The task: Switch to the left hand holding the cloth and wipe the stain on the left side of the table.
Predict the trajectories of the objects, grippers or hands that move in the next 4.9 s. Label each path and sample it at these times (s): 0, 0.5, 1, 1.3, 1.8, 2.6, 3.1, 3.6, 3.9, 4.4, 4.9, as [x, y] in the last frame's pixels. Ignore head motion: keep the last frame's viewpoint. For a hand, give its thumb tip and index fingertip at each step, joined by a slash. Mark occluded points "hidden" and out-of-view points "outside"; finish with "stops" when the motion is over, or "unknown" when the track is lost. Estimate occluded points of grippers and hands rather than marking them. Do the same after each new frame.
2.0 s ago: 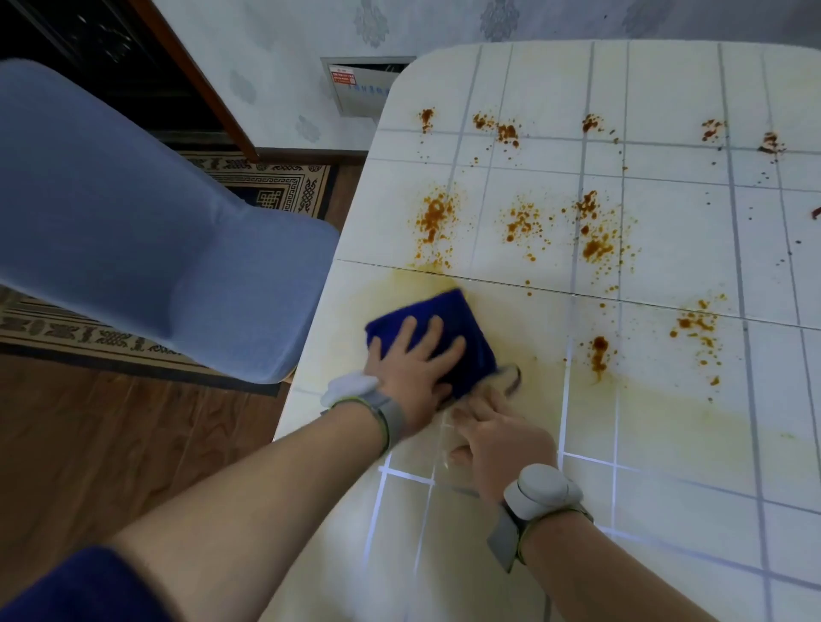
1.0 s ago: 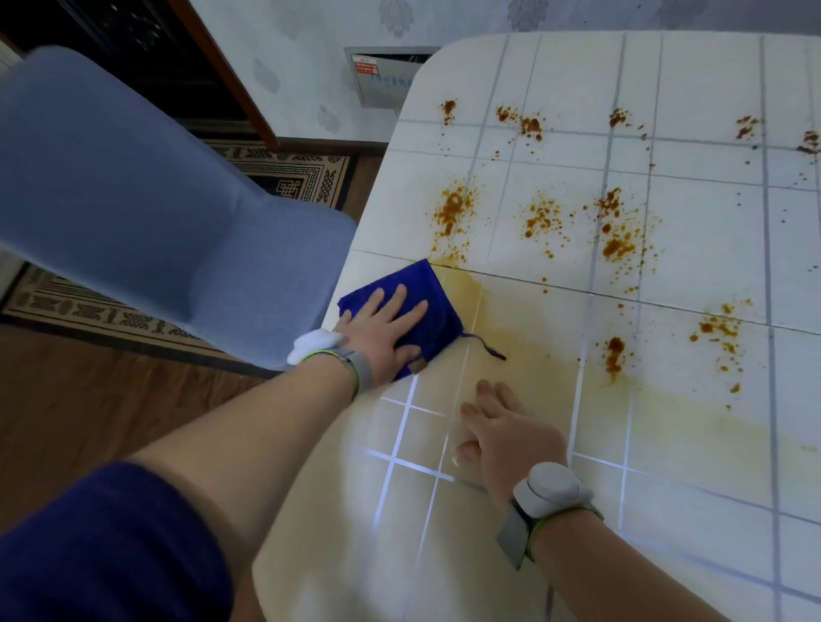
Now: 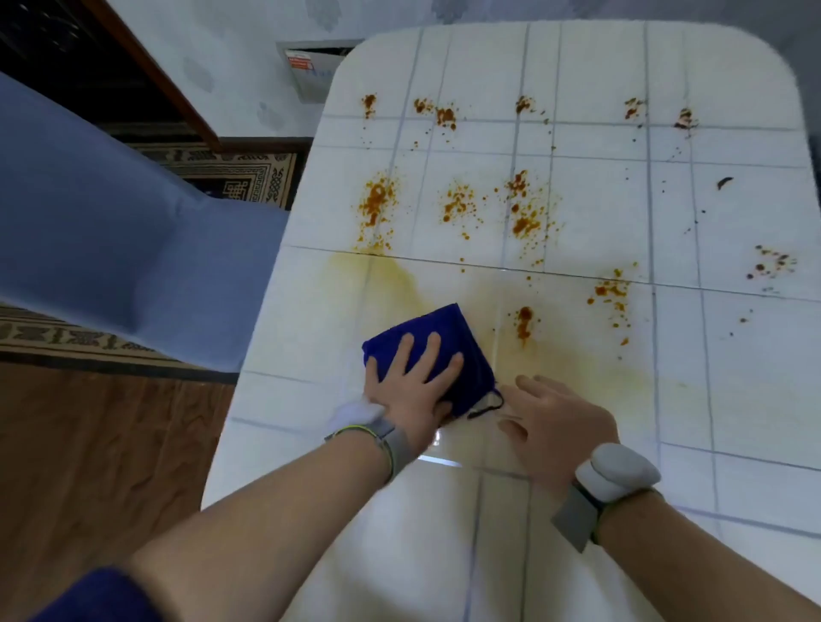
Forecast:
blue cleaning cloth: [431, 362] [467, 347] [525, 364] [498, 344] [521, 383] [622, 394] [663, 388] [755, 421] [715, 394] [747, 409] [767, 432]
left hand: [445, 395]/[455, 347] [484, 380]/[489, 329] [546, 402]/[556, 354] [523, 382]/[527, 332] [532, 429]/[556, 382] [637, 431]/[651, 377] [703, 429]/[702, 374] [771, 466]/[792, 417] [741, 440]/[744, 385] [777, 456]/[783, 402] [766, 437]/[767, 400]
right hand: [501, 421]/[505, 410] [557, 435]/[555, 390] [560, 478]/[562, 430] [562, 440]/[561, 394] [556, 439]/[552, 394] [751, 453]/[748, 410] [785, 473]/[780, 403] [787, 470]/[779, 401] [788, 469]/[783, 402] [792, 469]/[785, 407] [818, 481]/[817, 422]

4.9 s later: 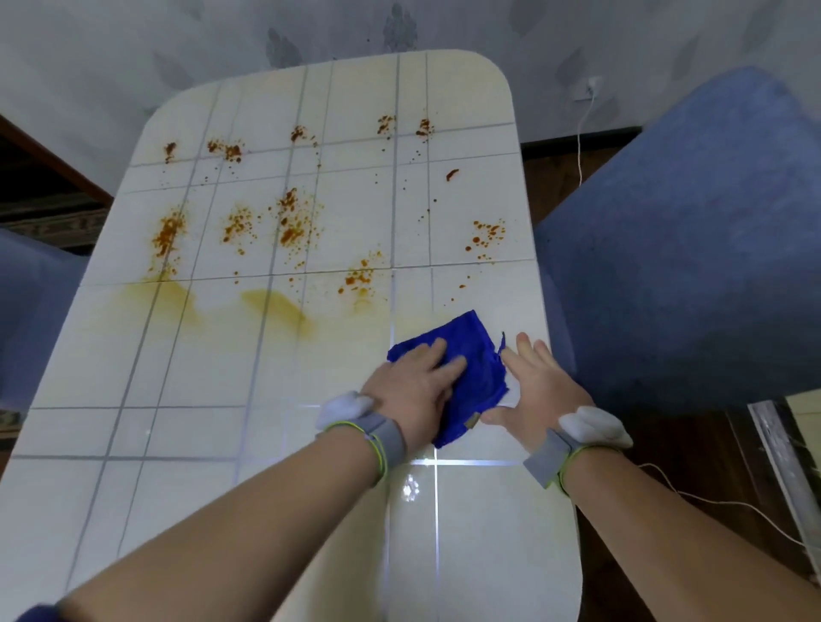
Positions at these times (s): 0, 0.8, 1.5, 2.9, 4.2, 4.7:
blue cleaning cloth: [453, 375] [474, 349] [490, 372] [487, 369] [253, 355] [208, 361]
left hand: [446, 379]/[456, 347] [474, 397]/[492, 379] [510, 413]/[527, 367] [503, 407]/[517, 360] [279, 378]/[272, 334] [220, 385]/[226, 338]
right hand: [478, 407]/[489, 358] [523, 392]/[529, 378] [523, 417]/[550, 330] [520, 414]/[539, 388] [331, 389]/[336, 372] [269, 400]/[271, 375]

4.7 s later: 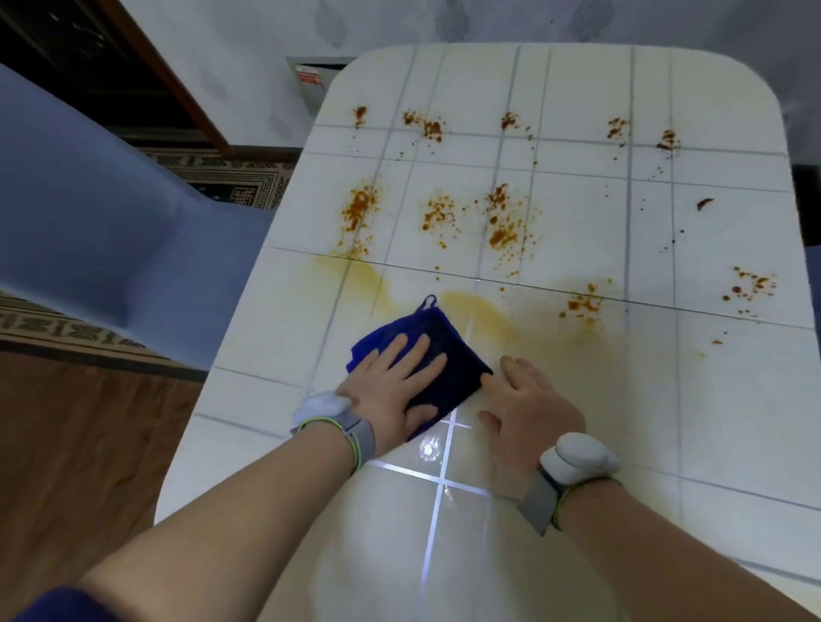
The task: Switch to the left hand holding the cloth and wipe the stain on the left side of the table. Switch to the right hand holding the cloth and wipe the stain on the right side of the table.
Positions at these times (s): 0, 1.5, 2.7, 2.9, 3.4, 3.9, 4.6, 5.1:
blue cleaning cloth: [419, 369] [334, 361] [359, 426] [355, 399] [337, 318] [363, 354] [607, 439] [676, 453]
left hand: [434, 401]/[437, 347] [312, 370]/[328, 346] [322, 407]/[319, 424] [297, 373]/[300, 391] [293, 350]/[298, 337] [372, 392]/[385, 343] [633, 476]/[623, 420] [717, 494]/[697, 433]
right hand: [489, 431]/[490, 401] [369, 344]/[376, 328] [364, 384]/[381, 399] [386, 332]/[391, 358] [387, 322]/[399, 348] [453, 387]/[449, 391] [750, 463]/[720, 417] [782, 453]/[746, 410]

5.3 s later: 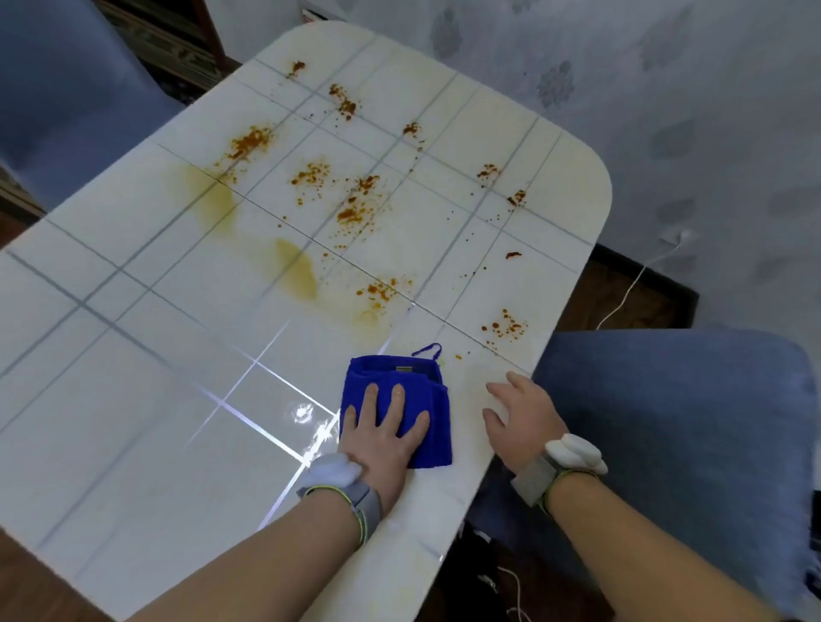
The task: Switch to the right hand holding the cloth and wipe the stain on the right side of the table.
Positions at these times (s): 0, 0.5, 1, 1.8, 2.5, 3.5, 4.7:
blue cleaning cloth: [396, 412] [471, 393] [497, 361] [505, 302] [527, 294] [533, 255] [517, 318]
left hand: [407, 450]/[424, 404] [485, 424]/[494, 383] [510, 392]/[521, 354] [519, 327]/[529, 294] [541, 318]/[550, 289] [544, 276]/[554, 248] [535, 353]/[532, 330]
right hand: [487, 405]/[492, 377] [548, 350]/[546, 327] [562, 329]/[561, 306] [564, 272]/[584, 255] [564, 271]/[567, 275] stops

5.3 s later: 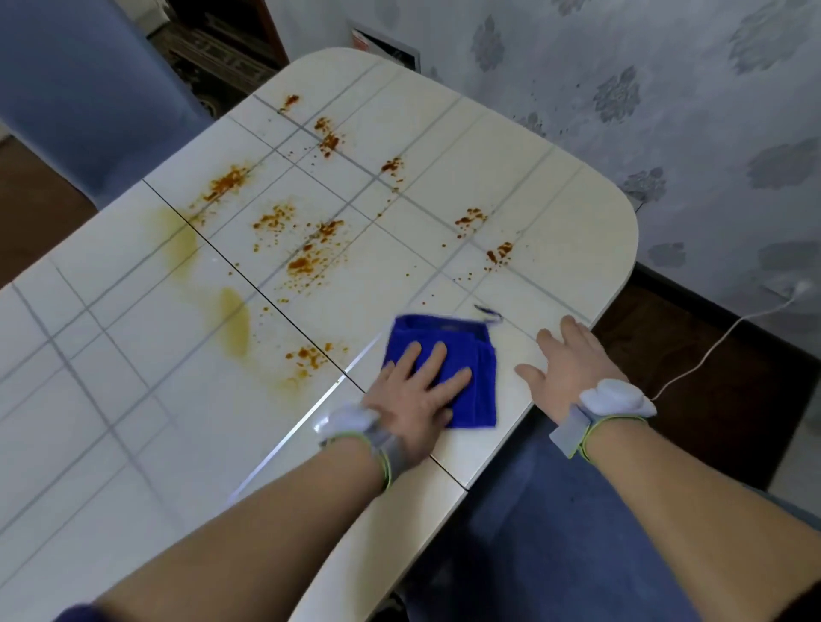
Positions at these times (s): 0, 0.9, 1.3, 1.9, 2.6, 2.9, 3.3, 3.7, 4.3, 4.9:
blue cleaning cloth: [440, 369] [478, 343] [516, 314] [547, 279] [504, 315] [554, 234] [497, 315] [557, 232] [536, 251] [526, 278]
left hand: [451, 402]/[467, 359] [482, 371]/[508, 334] [519, 345]/[542, 311] [542, 309]/[567, 278] [503, 345]/[524, 311] [553, 260]/[575, 237] [501, 345]/[523, 310] [558, 260]/[578, 234] [539, 280]/[562, 251] [530, 309]/[552, 278]
right hand: [521, 363]/[542, 329] [529, 367]/[537, 345] [512, 374]/[546, 318] [536, 362]/[560, 313] [524, 366]/[558, 312] [533, 356]/[558, 313] [523, 367]/[558, 314] [528, 365]/[559, 314] [545, 343]/[542, 332] [535, 352]/[533, 345]

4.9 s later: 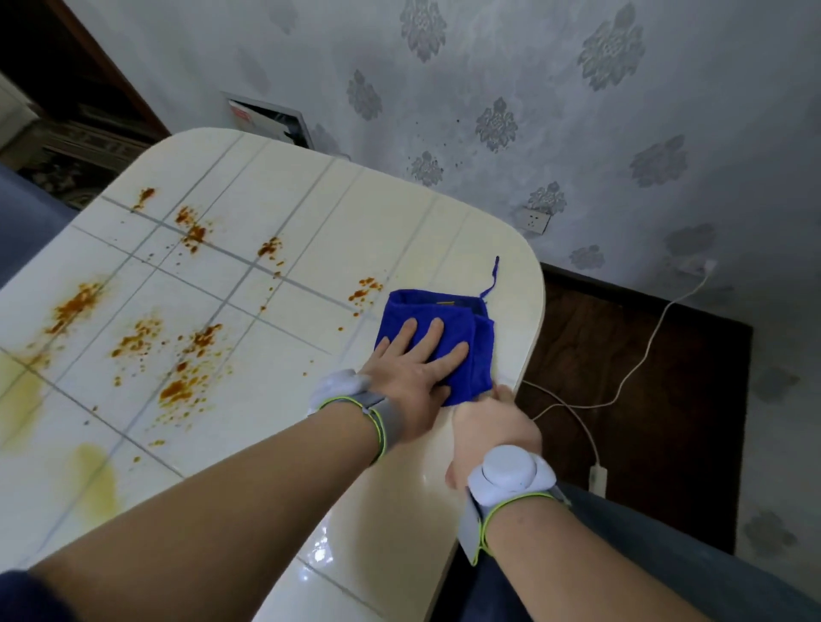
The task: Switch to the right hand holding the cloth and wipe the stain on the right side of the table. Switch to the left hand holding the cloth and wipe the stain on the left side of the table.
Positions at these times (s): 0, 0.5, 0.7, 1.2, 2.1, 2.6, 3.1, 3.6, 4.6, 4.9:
blue cleaning cloth: [435, 345] [457, 289] [417, 365] [377, 502] [348, 533] [393, 452] [426, 408] [491, 315] [487, 288] [398, 401]
left hand: [447, 380]/[463, 337] [470, 320]/[484, 285] [431, 403]/[447, 358] [334, 570]/[357, 517] [274, 459]/[284, 435] outside/[308, 500] outside/[311, 495] outside/[316, 492] outside/[322, 485] outside/[321, 486]
right hand: [461, 434]/[458, 422] [475, 429]/[478, 397] [455, 456]/[481, 376] [400, 591]/[386, 493] [385, 472]/[383, 461] [376, 505]/[359, 459] [411, 448]/[395, 431] [459, 348]/[456, 326] [461, 334]/[458, 311] [386, 466]/[372, 430]

